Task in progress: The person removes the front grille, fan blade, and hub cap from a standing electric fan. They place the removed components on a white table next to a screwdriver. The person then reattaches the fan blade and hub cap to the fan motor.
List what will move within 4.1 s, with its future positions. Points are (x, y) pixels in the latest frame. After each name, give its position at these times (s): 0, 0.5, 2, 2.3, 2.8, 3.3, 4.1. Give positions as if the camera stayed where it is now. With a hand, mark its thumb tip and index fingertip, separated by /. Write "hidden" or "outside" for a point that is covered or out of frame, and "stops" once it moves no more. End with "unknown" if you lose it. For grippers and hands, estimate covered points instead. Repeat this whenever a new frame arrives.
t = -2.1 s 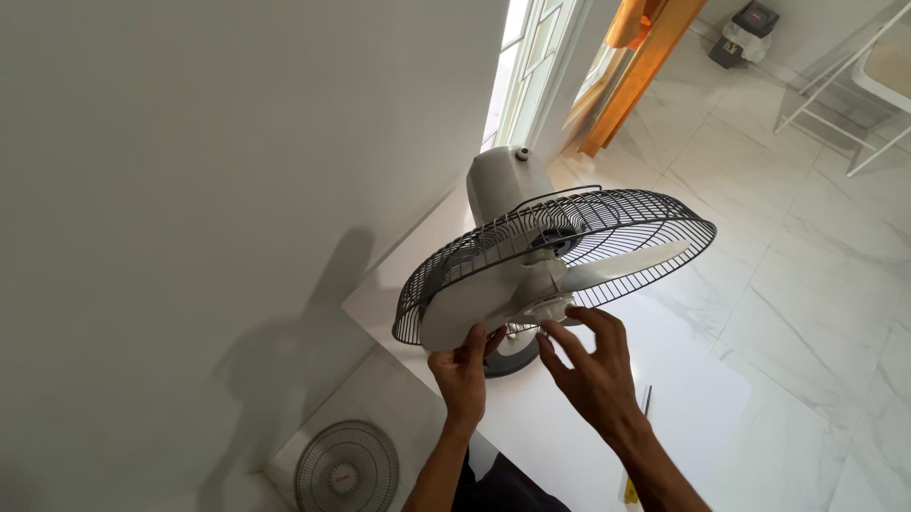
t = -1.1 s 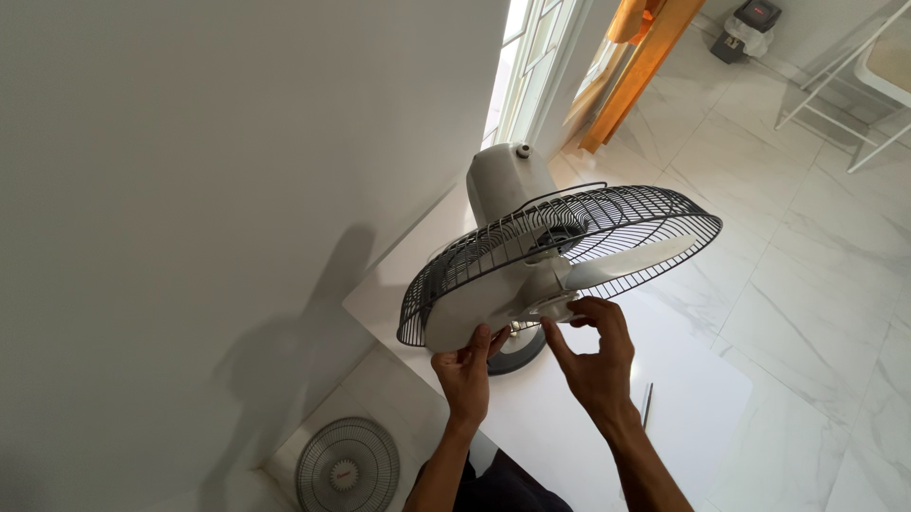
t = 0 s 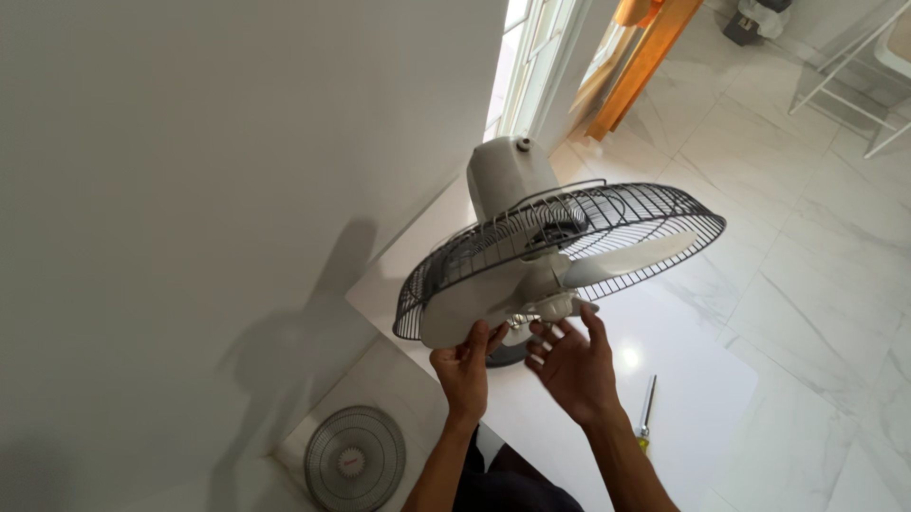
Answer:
left hand: (482, 323)/(493, 327) (470, 323)/(478, 315) (479, 328)/(487, 324) (479, 326)/(486, 319) (466, 325)/(470, 312) stops
right hand: (585, 314)/(546, 323) (539, 332)/(572, 296) (573, 316)/(545, 317) (574, 311)/(541, 316) (546, 333)/(546, 308) (562, 325)/(538, 302) (552, 309)/(567, 296)

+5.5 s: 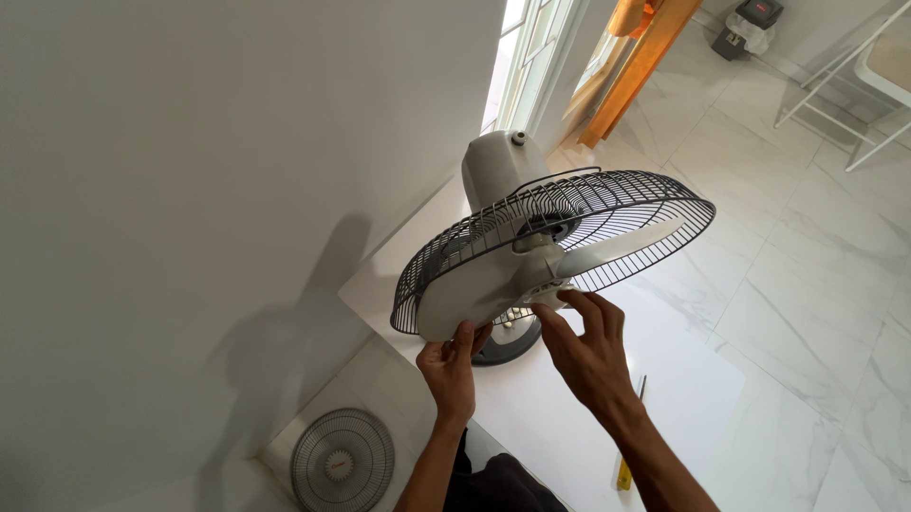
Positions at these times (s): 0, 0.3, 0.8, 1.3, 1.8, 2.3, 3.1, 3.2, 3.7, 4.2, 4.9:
white round hub cap: (547, 296) (547, 296) (553, 298) (557, 302) (556, 301) (549, 299) (546, 297) (547, 298) (553, 302) (563, 320) (547, 409)
gray three-wing fan blade: (538, 270) (537, 270) (542, 271) (546, 273) (545, 272) (538, 270) (534, 270) (535, 269) (537, 271) (538, 272) (566, 246)
left hand: (466, 325)/(472, 315) (466, 325)/(473, 317) (471, 327)/(476, 315) (474, 328)/(480, 317) (473, 327)/(480, 318) (466, 325)/(475, 316) (463, 324)/(470, 314) (464, 325)/(470, 315) (465, 326)/(472, 316) (466, 334)/(467, 319) (527, 417)/(537, 407)
right hand: (547, 327)/(534, 306) (556, 324)/(536, 302) (541, 316)/(571, 289) (577, 298)/(552, 310) (579, 303)/(545, 315) (559, 320)/(580, 300) (535, 319)/(553, 296) (536, 319)/(558, 295) (549, 316)/(566, 295) (575, 335)/(580, 309) (558, 431)/(556, 395)

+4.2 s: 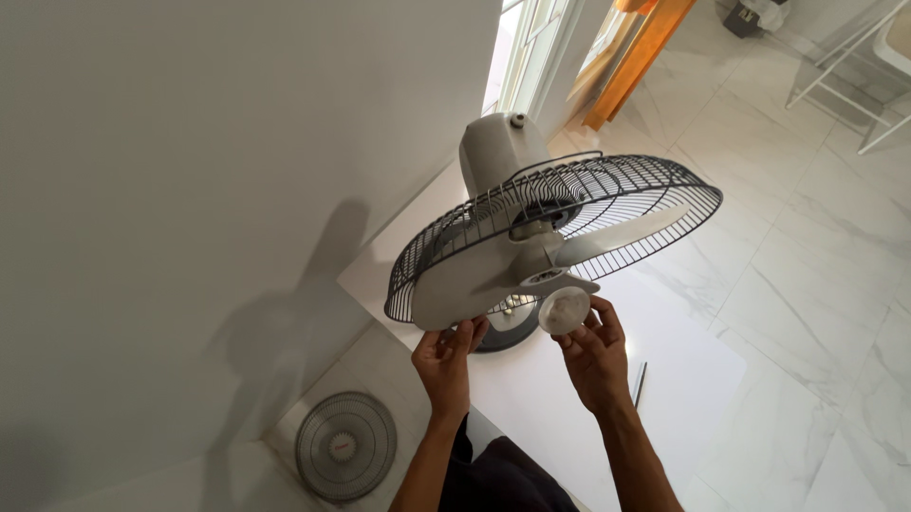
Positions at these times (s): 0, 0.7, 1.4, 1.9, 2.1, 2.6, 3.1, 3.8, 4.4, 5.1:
white round hub cap: (564, 310) (547, 399) (544, 469) outside outside outside outside outside outside outside
gray three-wing fan blade: (538, 262) (561, 216) stops
left hand: (466, 324)/(467, 309) (527, 407)/(538, 397) (526, 489)/(524, 469) outside outside outside outside outside outside outside
right hand: (575, 325)/(581, 299) (558, 420)/(556, 385) (566, 452)/(554, 437) (560, 510)/(545, 507) outside outside outside (652, 500)/(630, 500) (649, 486)/(631, 488) (648, 492)/(635, 489)

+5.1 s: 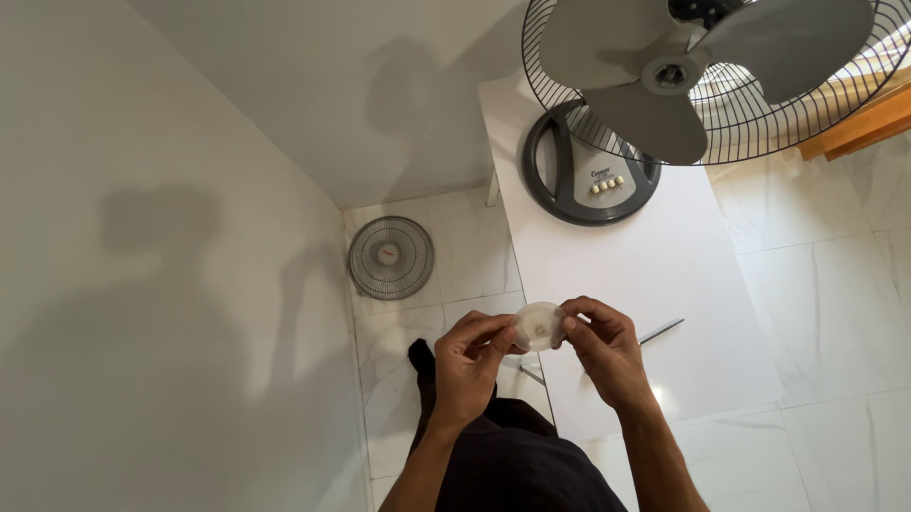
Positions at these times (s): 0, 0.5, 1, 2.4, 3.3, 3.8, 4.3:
white round hub cap: (538, 326) (537, 327) (531, 325) (547, 452) (604, 368) (583, 359) (582, 380)
left hand: (513, 331)/(519, 318) (508, 326)/(517, 318) (508, 337)/(510, 317) (530, 447)/(530, 426) (589, 392)/(564, 370) (592, 392)/(571, 370) (590, 394)/(574, 372)
right hand: (567, 322)/(558, 316) (564, 316)/(552, 314) (561, 324)/(560, 328) (569, 430)/(559, 412) (604, 385)/(597, 343) (589, 370)/(577, 337) (596, 375)/(585, 334)

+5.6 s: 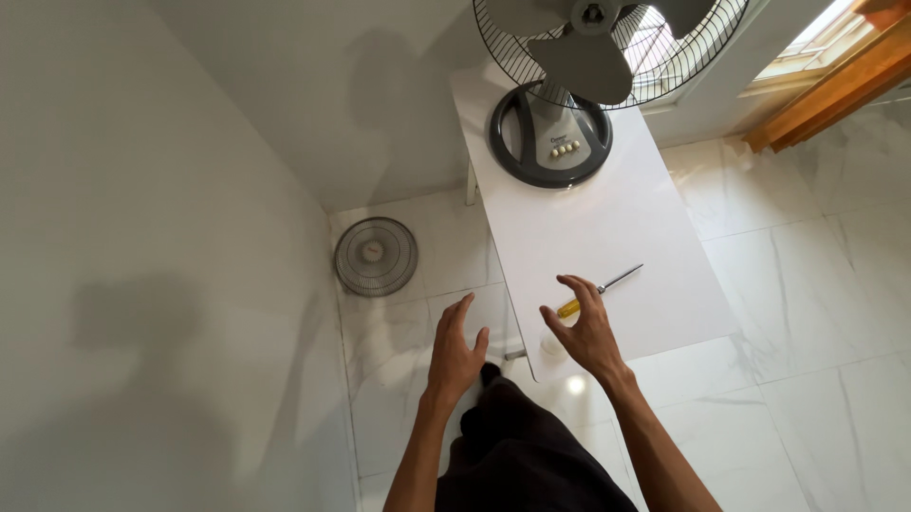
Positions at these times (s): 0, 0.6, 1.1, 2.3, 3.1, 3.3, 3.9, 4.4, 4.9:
gray three-wing fan blade: (594, 14) (594, 14) (594, 14) (563, 46) (561, 40) (560, 43) (564, 45) (561, 42) (568, 48)
left hand: (486, 330)/(469, 296) (477, 243)/(470, 216) (480, 135)/(479, 121) (495, 92)/(499, 99) (481, 65)/(484, 66) (477, 66)/(483, 67) (477, 61)/(481, 61) (481, 66)/(486, 67) (486, 80)/(485, 80)
right hand: (543, 312)/(560, 278) (538, 221)/(556, 195) (575, 153)/(592, 138) (621, 80)/(630, 71) (615, 83)/(624, 70) (615, 83)/(620, 74) (611, 91)/(620, 78) (602, 79)/(608, 70) (581, 100)/(586, 92)

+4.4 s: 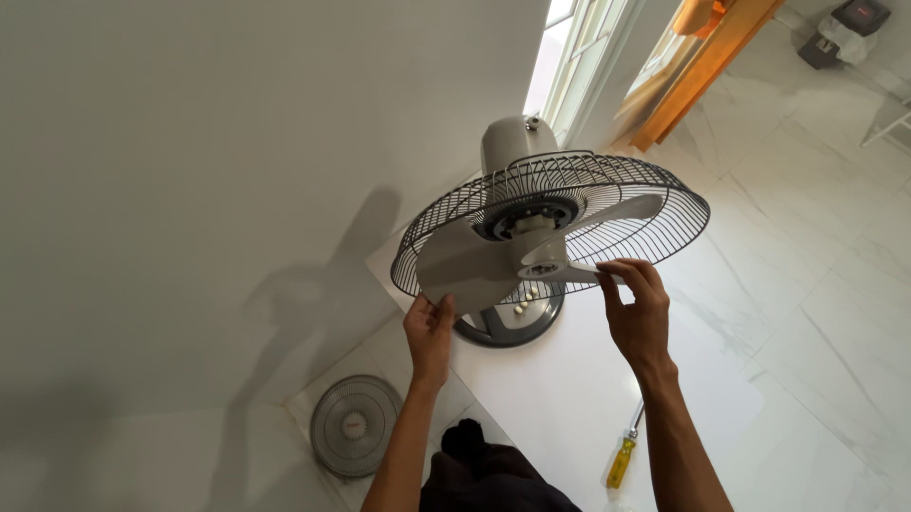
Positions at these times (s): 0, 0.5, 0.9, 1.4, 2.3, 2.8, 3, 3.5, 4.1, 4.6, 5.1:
left hand: (451, 296)/(451, 283) (464, 308)/(457, 298) (469, 312)/(466, 301) (466, 313)/(461, 300) (470, 313)/(460, 297) (484, 317)/(474, 295) (481, 310)/(473, 292) (489, 302)/(490, 294) (485, 296)/(494, 295) (482, 296)/(492, 293) (484, 302)/(494, 302)
right hand: (597, 275)/(599, 264) (576, 289)/(577, 278) (553, 298)/(554, 287) (575, 288)/(576, 279) (612, 279)/(620, 271) (575, 296)/(582, 292) (570, 296)/(580, 292) (564, 289)/(583, 276) (562, 285)/(579, 270) (555, 284)/(577, 273) (558, 284)/(577, 279)

